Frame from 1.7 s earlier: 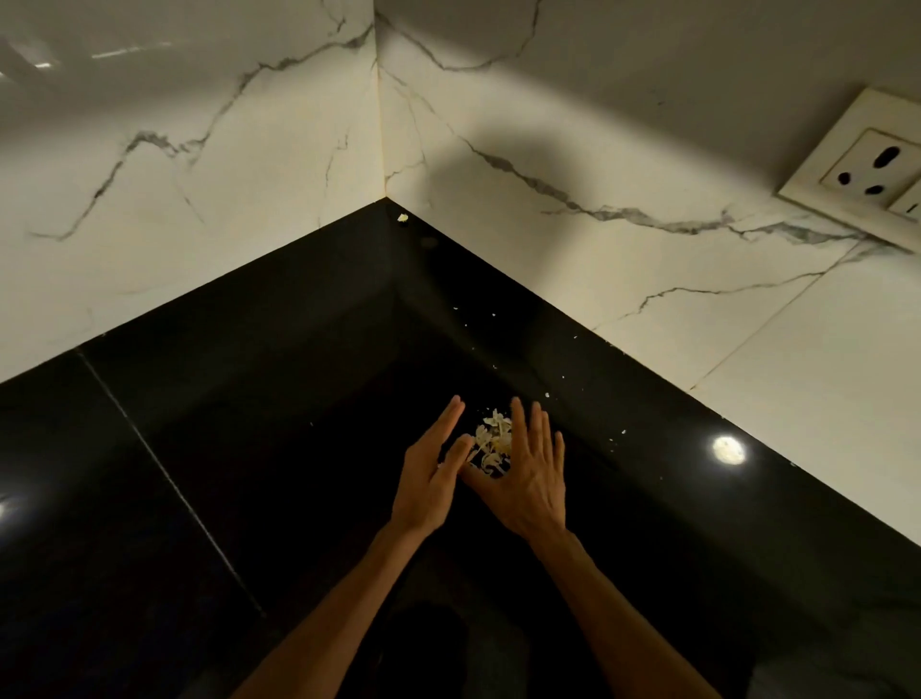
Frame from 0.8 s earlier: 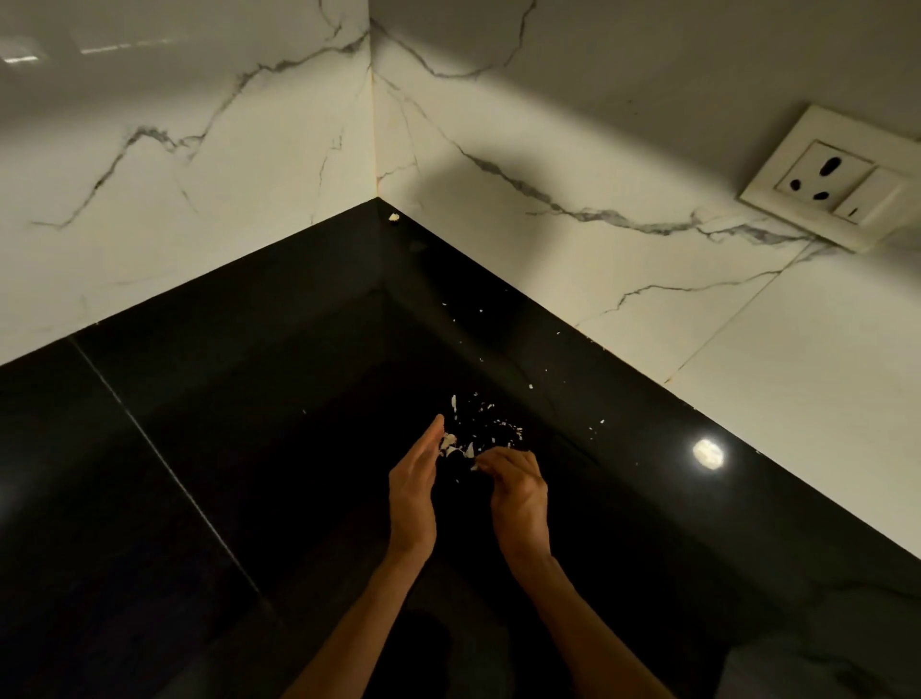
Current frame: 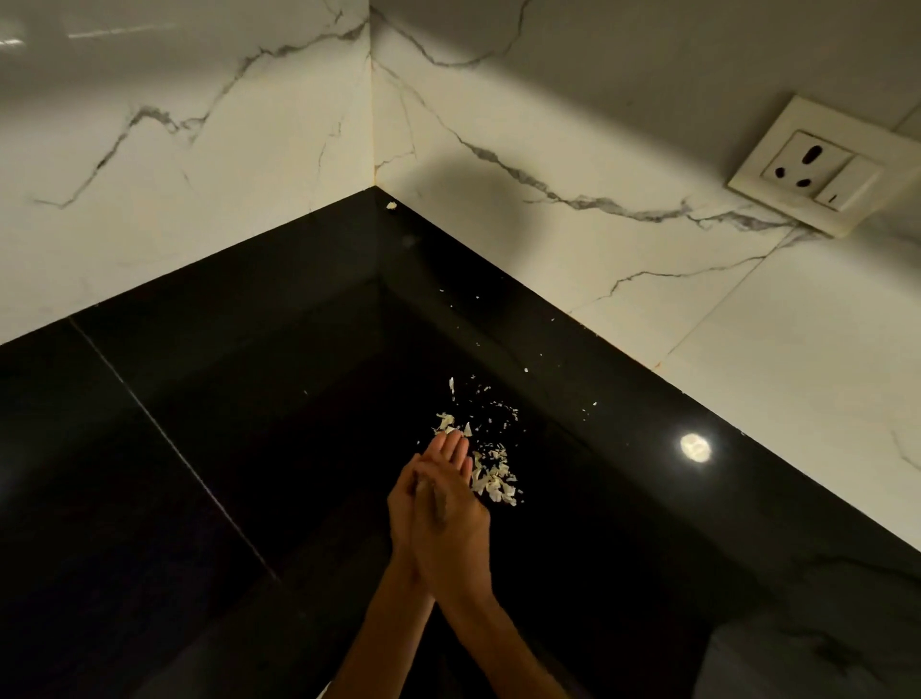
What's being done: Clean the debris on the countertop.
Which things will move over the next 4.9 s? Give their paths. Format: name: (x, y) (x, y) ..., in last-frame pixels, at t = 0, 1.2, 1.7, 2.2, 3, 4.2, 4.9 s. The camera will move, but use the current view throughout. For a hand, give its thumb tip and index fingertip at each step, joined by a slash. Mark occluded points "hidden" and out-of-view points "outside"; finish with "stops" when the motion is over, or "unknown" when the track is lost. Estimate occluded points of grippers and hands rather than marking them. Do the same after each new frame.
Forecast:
pile of pale peel scraps: (482, 473) (400, 499) (401, 499) (425, 520) (372, 509) (385, 520) (388, 515)
left hand: (425, 466)/(450, 435) (382, 461)/(409, 438) (384, 461)/(410, 439) (405, 471)/(437, 452) (353, 469)/(381, 447) (367, 479)/(395, 458) (369, 476)/(395, 454)
right hand: (409, 476)/(401, 461) (448, 444)/(446, 430) (478, 471)/(465, 463) (428, 488)/(417, 481) (425, 524)/(446, 476) (538, 502)/(585, 475) (473, 515)/(451, 502)

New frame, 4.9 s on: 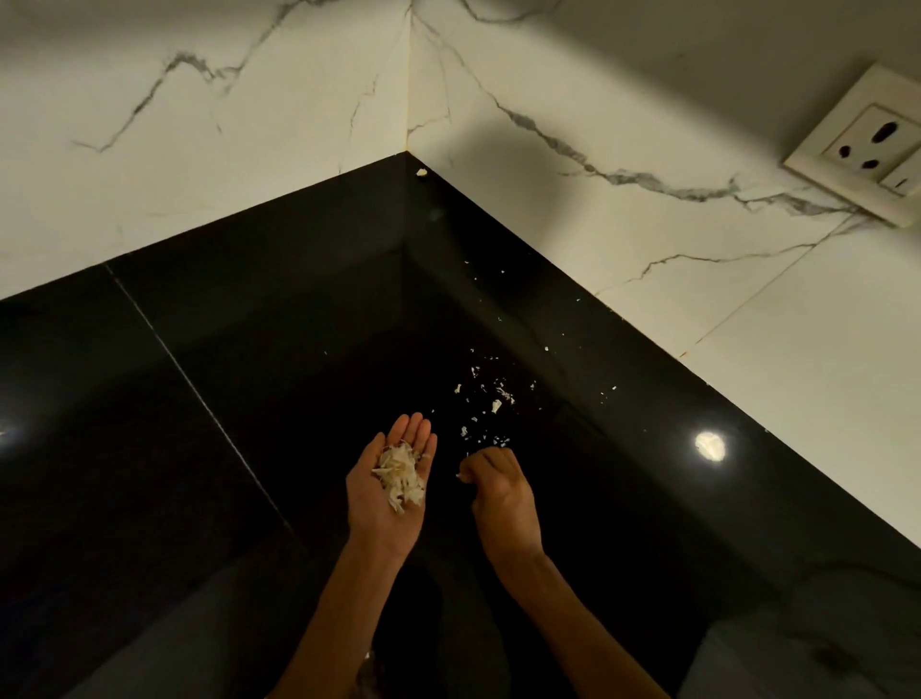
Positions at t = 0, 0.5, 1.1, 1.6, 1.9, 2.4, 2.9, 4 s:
pile of pale peel scraps: (399, 477) (424, 494) (427, 573) outside outside outside outside outside
left hand: (383, 439)/(409, 419) (419, 451)/(452, 437) (410, 571)/(452, 536) outside outside outside outside outside
right hand: (482, 486)/(461, 471) (429, 458)/(421, 461) (472, 574)/(440, 560) outside outside outside outside outside

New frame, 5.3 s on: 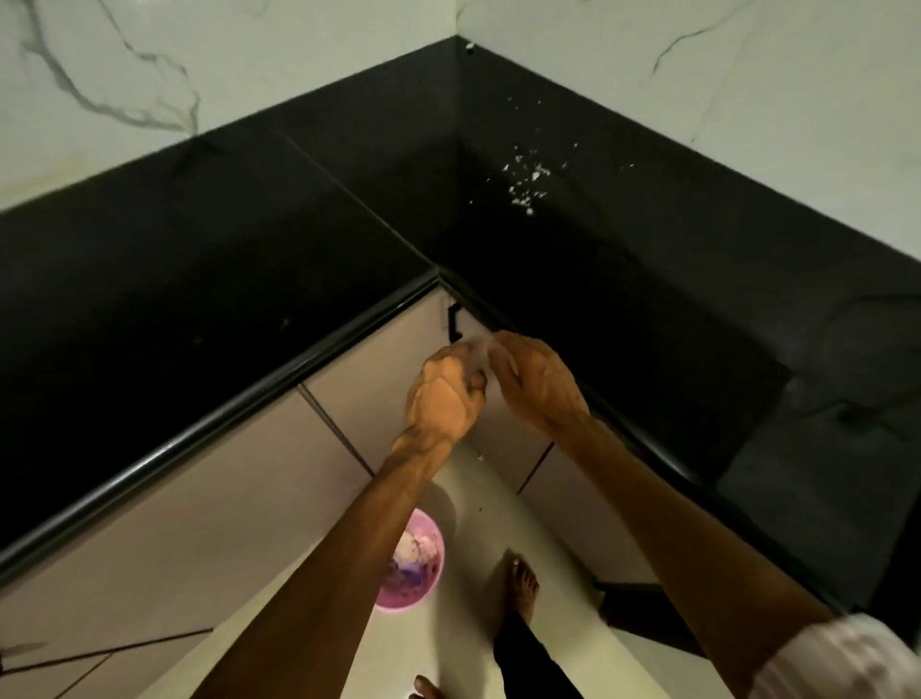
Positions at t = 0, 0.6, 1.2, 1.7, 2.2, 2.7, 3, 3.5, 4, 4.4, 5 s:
left hand: (479, 372)/(474, 347) (537, 288)/(504, 257) (527, 205)/(493, 185) (533, 168)/(511, 146) (531, 175)/(510, 164) (531, 171)/(513, 173) (529, 152)/(511, 135) (476, 60)/(462, 50) (515, 95)/(516, 95) (398, 121)/(379, 120) (489, 142)/(485, 124)
right hand: (492, 347)/(497, 352) (551, 294)/(581, 266) (538, 215)/(549, 197) (635, 150)/(656, 149) (589, 95)/(592, 102) (530, 62)/(525, 77) (511, 89)/(512, 110) (532, 103)/(538, 109) (541, 98)/(542, 110) (518, 101)/(521, 98) (578, 134)/(574, 132)

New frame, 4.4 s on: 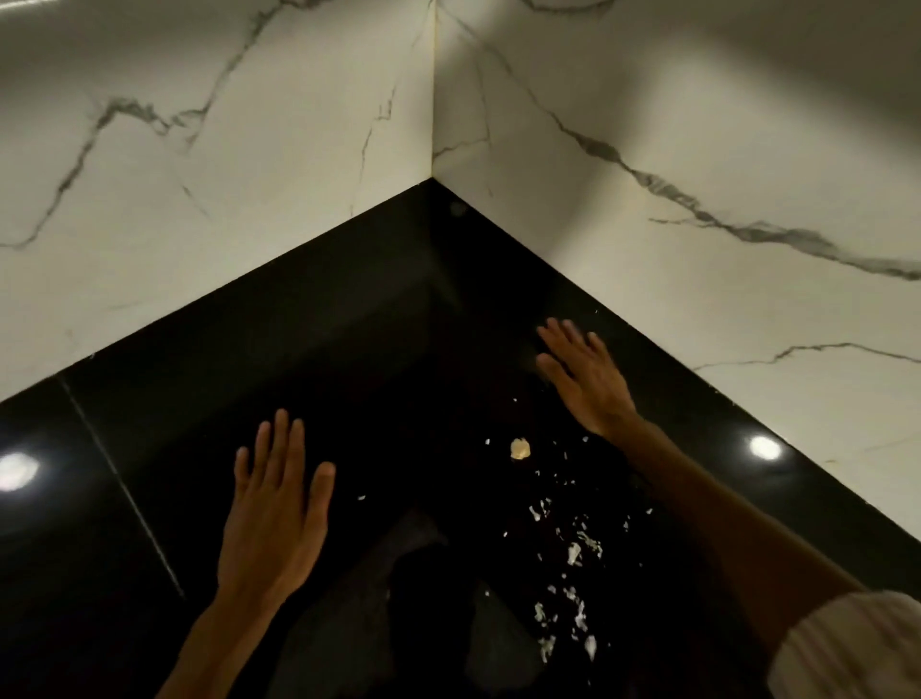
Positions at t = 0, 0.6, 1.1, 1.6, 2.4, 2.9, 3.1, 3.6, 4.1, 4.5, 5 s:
small white crumbs and flakes: (567, 569) (567, 569) (583, 633) (568, 614) outside stops
left hand: (322, 461)/(291, 414) (511, 593)/(498, 512) (593, 676)/(587, 592) (589, 671)/(548, 570) (369, 517)/(326, 461) (551, 698)/(537, 610) outside (476, 564)/(461, 507) outside outside outside
right hand: (542, 355)/(543, 327) (685, 551)/(660, 495) (625, 626)/(591, 573) (585, 606)/(545, 567) (689, 610)/(687, 536) outside/(555, 609) outside (525, 513)/(518, 469) outside outside/(636, 629) outside/(829, 696)

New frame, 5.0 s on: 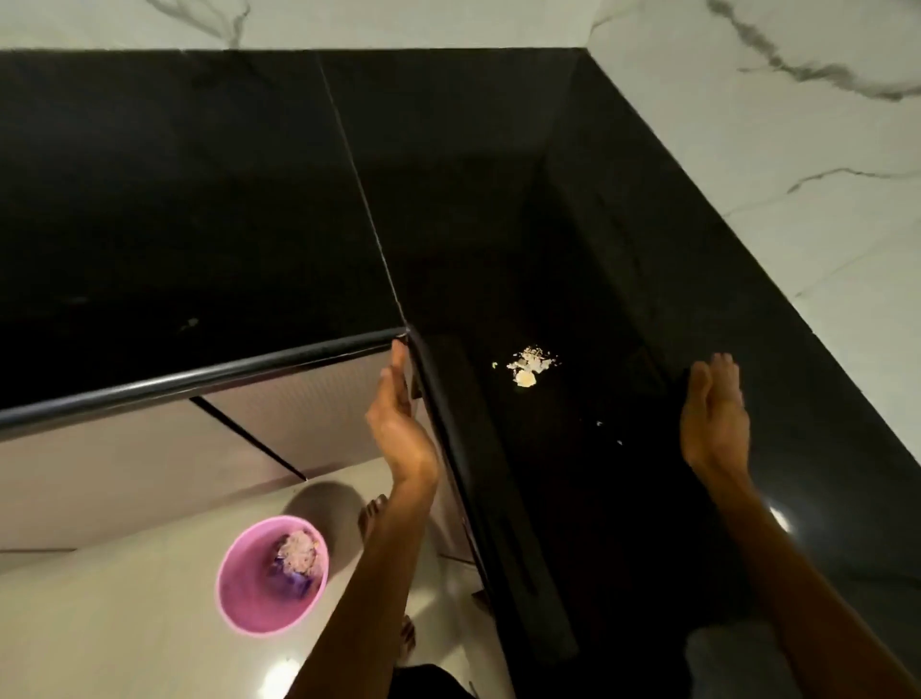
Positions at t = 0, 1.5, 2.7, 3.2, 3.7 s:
small white crumbs and flakes: (531, 360) (414, 410) (408, 421) (349, 471) (279, 541)
round yellowish scrap: (525, 378) (402, 414) (393, 431) (330, 483) (259, 554)
left hand: (394, 377)/(412, 352) (379, 398)/(399, 362) (361, 413)/(384, 376) (290, 466)/(313, 425) (201, 551)/(229, 510)
right hand: (697, 366)/(714, 352) (502, 413)/(537, 371) (414, 373)/(407, 348) (343, 432)/(319, 414) (227, 534)/(227, 507)

